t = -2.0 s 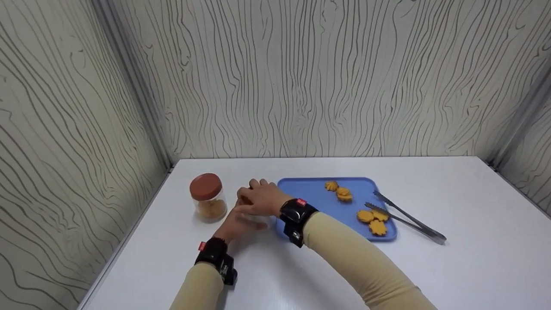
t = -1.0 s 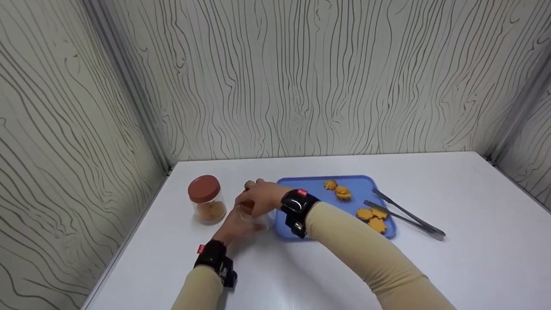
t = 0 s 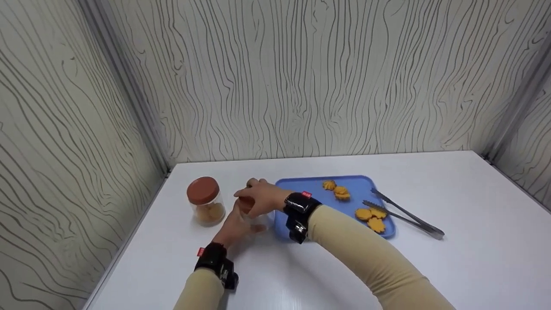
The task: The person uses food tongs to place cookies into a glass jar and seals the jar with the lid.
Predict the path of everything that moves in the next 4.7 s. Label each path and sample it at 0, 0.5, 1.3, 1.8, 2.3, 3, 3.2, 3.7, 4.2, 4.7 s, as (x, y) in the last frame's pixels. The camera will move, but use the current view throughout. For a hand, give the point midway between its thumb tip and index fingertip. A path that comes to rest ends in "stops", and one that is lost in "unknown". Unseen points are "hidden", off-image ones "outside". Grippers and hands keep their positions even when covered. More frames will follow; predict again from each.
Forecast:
red-brown jar lid: (251, 201) (258, 192) (296, 186) (316, 181) (335, 181) (359, 177) (365, 177) (378, 179) (396, 180) (407, 185)
right hand: (249, 213) (260, 201) (296, 193) (317, 188) (336, 187) (357, 185) (364, 185) (376, 186) (393, 186) (403, 191)

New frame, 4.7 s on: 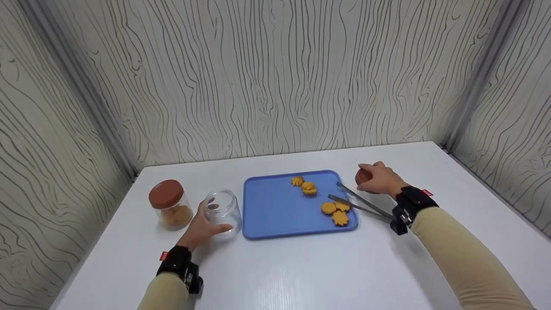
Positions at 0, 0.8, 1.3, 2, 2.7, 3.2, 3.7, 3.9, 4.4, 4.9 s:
red-brown jar lid: (365, 178) (374, 187) (375, 191) (380, 194) stops
metal food tongs: (365, 205) (365, 205) (365, 205) (365, 205) (365, 205) (365, 206) (361, 203) (356, 197) (334, 192) (331, 195)
right hand: (365, 184) (373, 192) (375, 195) (375, 192) (369, 214) (373, 221) (371, 217) (364, 211) (346, 205) (341, 208)

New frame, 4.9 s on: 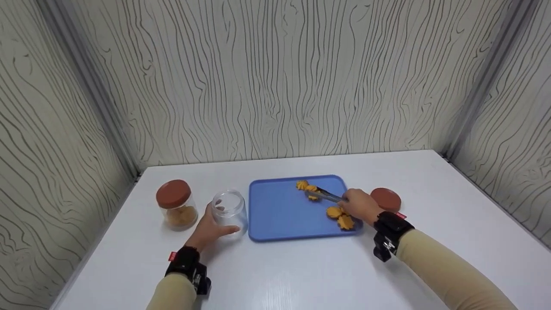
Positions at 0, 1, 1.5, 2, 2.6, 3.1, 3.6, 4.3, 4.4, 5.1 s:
metal food tongs: (339, 199) (341, 192) (342, 190) (339, 186) (333, 184) (326, 182) (313, 184) (294, 186) (291, 186) (272, 190)
orange flower-shaped cookie: (312, 189) (314, 178) (313, 175) (310, 172) (301, 169) (294, 167) (279, 170) (261, 172) (258, 173) (239, 179)
right hand: (347, 212) (351, 206) (352, 203) (350, 199) (344, 200) (337, 198) (323, 200) (304, 201) (301, 200) (284, 205)

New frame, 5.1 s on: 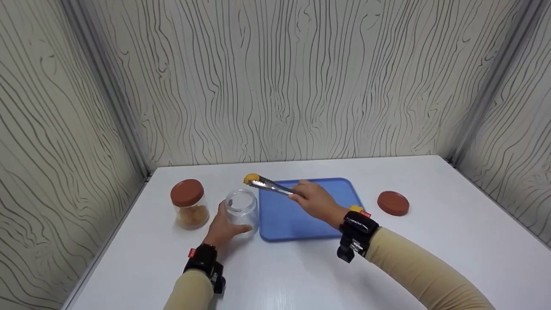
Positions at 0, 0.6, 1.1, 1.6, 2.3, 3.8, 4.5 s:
metal food tongs: (283, 190) (273, 195) (279, 194) (309, 194) (335, 197) (348, 206) (349, 203)
orange flower-shaped cookie: (251, 179) (239, 185) (239, 221) stops
right hand: (296, 205) (283, 208) (289, 208) (317, 210) (345, 213) (358, 221) (359, 218)

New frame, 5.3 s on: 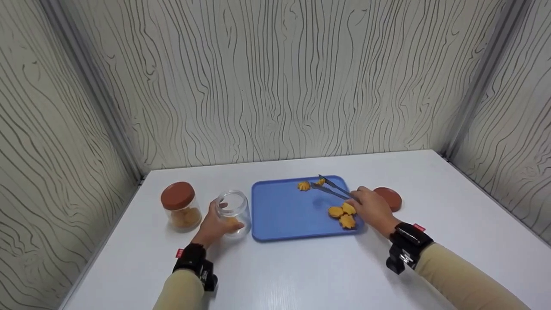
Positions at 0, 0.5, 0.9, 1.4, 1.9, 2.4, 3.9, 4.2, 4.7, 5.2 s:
metal food tongs: (342, 193) (338, 192) (332, 190) (324, 189) (315, 188) (302, 189) (265, 201) (262, 201) (267, 198) (282, 198)
orange flower-shaped cookie: (320, 183) (315, 181) (307, 177) (298, 175) (288, 175) (275, 178) (238, 192) (236, 191) (242, 220) (242, 220)
right hand: (354, 206) (349, 205) (343, 204) (335, 203) (325, 203) (311, 203) (275, 212) (272, 213) (276, 211) (291, 210)

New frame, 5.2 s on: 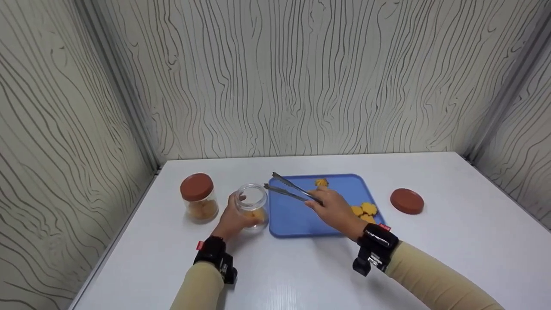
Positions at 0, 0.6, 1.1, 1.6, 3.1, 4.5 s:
metal food tongs: (302, 195) (319, 194) (332, 193) (340, 195) (347, 197) (346, 196)
right hand: (311, 207) (328, 207) (342, 208) (349, 211) (358, 210) (355, 212)

